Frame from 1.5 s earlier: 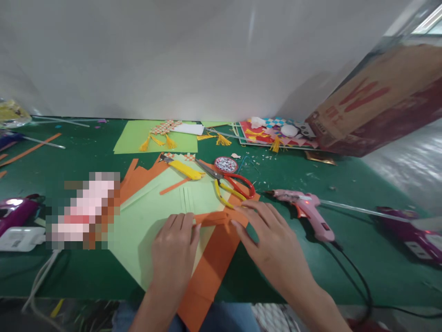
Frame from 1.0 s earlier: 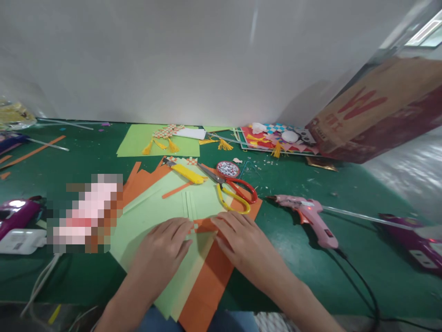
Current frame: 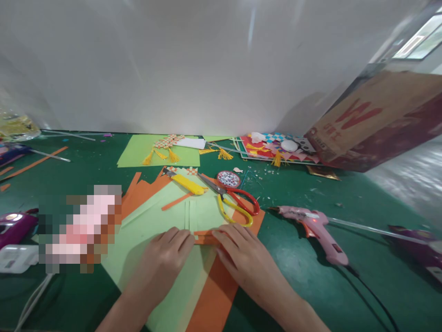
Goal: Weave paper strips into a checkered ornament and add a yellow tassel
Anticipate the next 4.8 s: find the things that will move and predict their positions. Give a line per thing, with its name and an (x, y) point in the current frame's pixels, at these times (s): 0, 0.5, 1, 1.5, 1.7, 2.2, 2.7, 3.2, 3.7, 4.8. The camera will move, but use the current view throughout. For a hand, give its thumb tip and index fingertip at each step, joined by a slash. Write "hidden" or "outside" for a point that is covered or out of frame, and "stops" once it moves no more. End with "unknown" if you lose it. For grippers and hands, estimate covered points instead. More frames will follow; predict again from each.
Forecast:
woven orange and green paper strips: (198, 236) (200, 243) (203, 245) (204, 249) (193, 243) (203, 241) stops
left hand: (181, 239)/(192, 241) (177, 240)/(192, 245) (194, 238)/(195, 232) (198, 241)/(198, 229) (186, 227)/(186, 212) (206, 233)/(208, 223) (171, 215)/(159, 233) (164, 220)/(143, 240) (166, 217)/(144, 239) (165, 232)/(160, 243)
right hand: (219, 242)/(212, 235) (231, 234)/(223, 229) (212, 241)/(209, 245) (220, 240)/(219, 251) (241, 224)/(239, 239) (245, 228)/(234, 227) (247, 247)/(232, 260) (249, 259)/(245, 273) (244, 258)/(242, 269) (242, 257)/(240, 270)

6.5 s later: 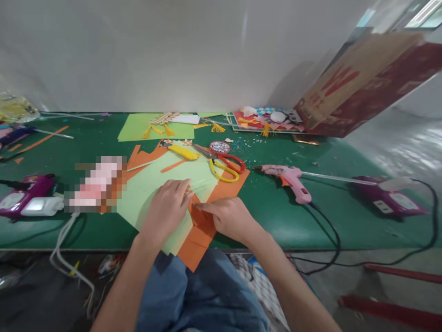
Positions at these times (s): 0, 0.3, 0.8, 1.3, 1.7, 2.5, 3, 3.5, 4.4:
woven orange and green paper strips: (194, 201) (196, 207) (198, 207) (197, 209) (198, 211) (198, 211) (196, 210) (197, 207) (198, 206)
left hand: (189, 194)/(191, 184) (190, 199)/(195, 192) (188, 197)/(190, 193) (190, 200)/(193, 196) (195, 203)/(197, 205) (196, 205)/(199, 205) (185, 205)/(197, 204) (194, 201)/(194, 207) (195, 200)/(195, 204)
right hand: (217, 212)/(196, 207) (215, 208)/(196, 205) (219, 215)/(208, 218) (217, 217)/(201, 219) (216, 218)/(202, 219) (198, 247)/(197, 223) (199, 205)/(198, 210) (196, 196)/(194, 201) (279, 184)/(300, 188)

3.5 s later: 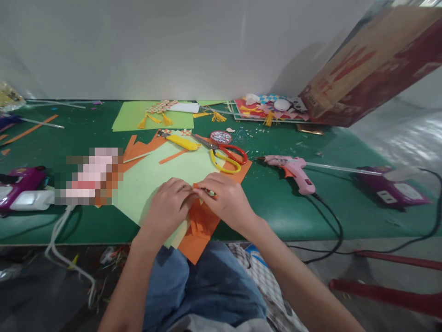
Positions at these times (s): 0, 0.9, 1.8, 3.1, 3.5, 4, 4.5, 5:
pink hot glue gun: (294, 167) (293, 166) (246, 179) (236, 183) stops
right hand: (195, 188)/(193, 192) (281, 174)/(302, 178) (245, 196)/(256, 188) (239, 196)/(245, 191) (235, 197)/(246, 190) stops

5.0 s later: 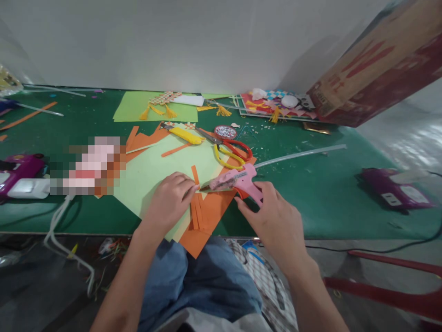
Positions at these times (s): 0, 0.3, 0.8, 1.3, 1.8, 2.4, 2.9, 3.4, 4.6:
pink hot glue gun: (243, 178) (243, 178) (244, 177) (246, 179) (281, 177) (285, 179) (286, 178) (291, 176) (295, 178)
left hand: (196, 185)/(196, 191) (196, 185)/(197, 191) (196, 185)/(196, 191) (196, 184)/(196, 191) (191, 186)/(200, 188) (200, 187)/(200, 188) (198, 187)/(200, 189) (204, 196)/(199, 187) (202, 191)/(208, 168)
right hand: (238, 194)/(251, 187) (238, 193)/(250, 187) (240, 192)/(251, 187) (238, 194)/(251, 187) (267, 193)/(284, 186) (273, 191)/(286, 186) (273, 190)/(287, 186) (277, 186)/(292, 182) (220, 190)/(213, 181)

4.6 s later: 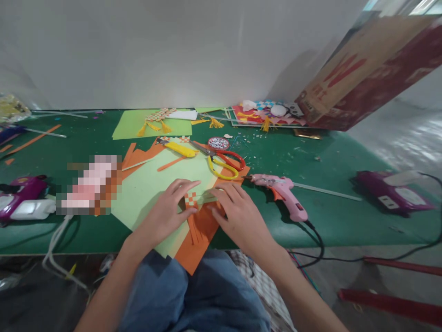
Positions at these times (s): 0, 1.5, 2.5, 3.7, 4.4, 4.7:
left hand: (197, 205)/(202, 182) (189, 196)/(186, 180) (187, 197)/(186, 181) (193, 206)/(195, 190) stops
right hand: (215, 203)/(208, 194) (217, 199)/(218, 218) (215, 194)/(216, 203) (211, 197)/(213, 207) (256, 183)/(254, 189) (309, 180)/(303, 192)

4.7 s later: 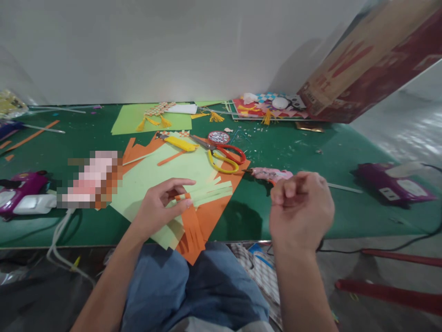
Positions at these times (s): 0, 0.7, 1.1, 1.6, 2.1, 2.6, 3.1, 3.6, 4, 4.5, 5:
left hand: (192, 200)/(194, 186) (196, 203)/(198, 192) (195, 204)/(198, 193) (197, 205)/(199, 193) (195, 205)/(199, 194) (195, 203)/(198, 192) (193, 197)/(193, 182) (193, 201)/(194, 185) (195, 201)/(196, 187) (193, 199)/(193, 182) (195, 200)/(193, 181)
right hand: (309, 171)/(303, 182) (220, 191)/(221, 196) (242, 178)/(239, 187) (216, 196)/(217, 199) (235, 183)/(231, 191) (243, 183)/(244, 182) (212, 205)/(207, 212) (197, 205)/(198, 212) (203, 204)/(201, 216) (219, 200)/(216, 214) (200, 209)/(200, 220)

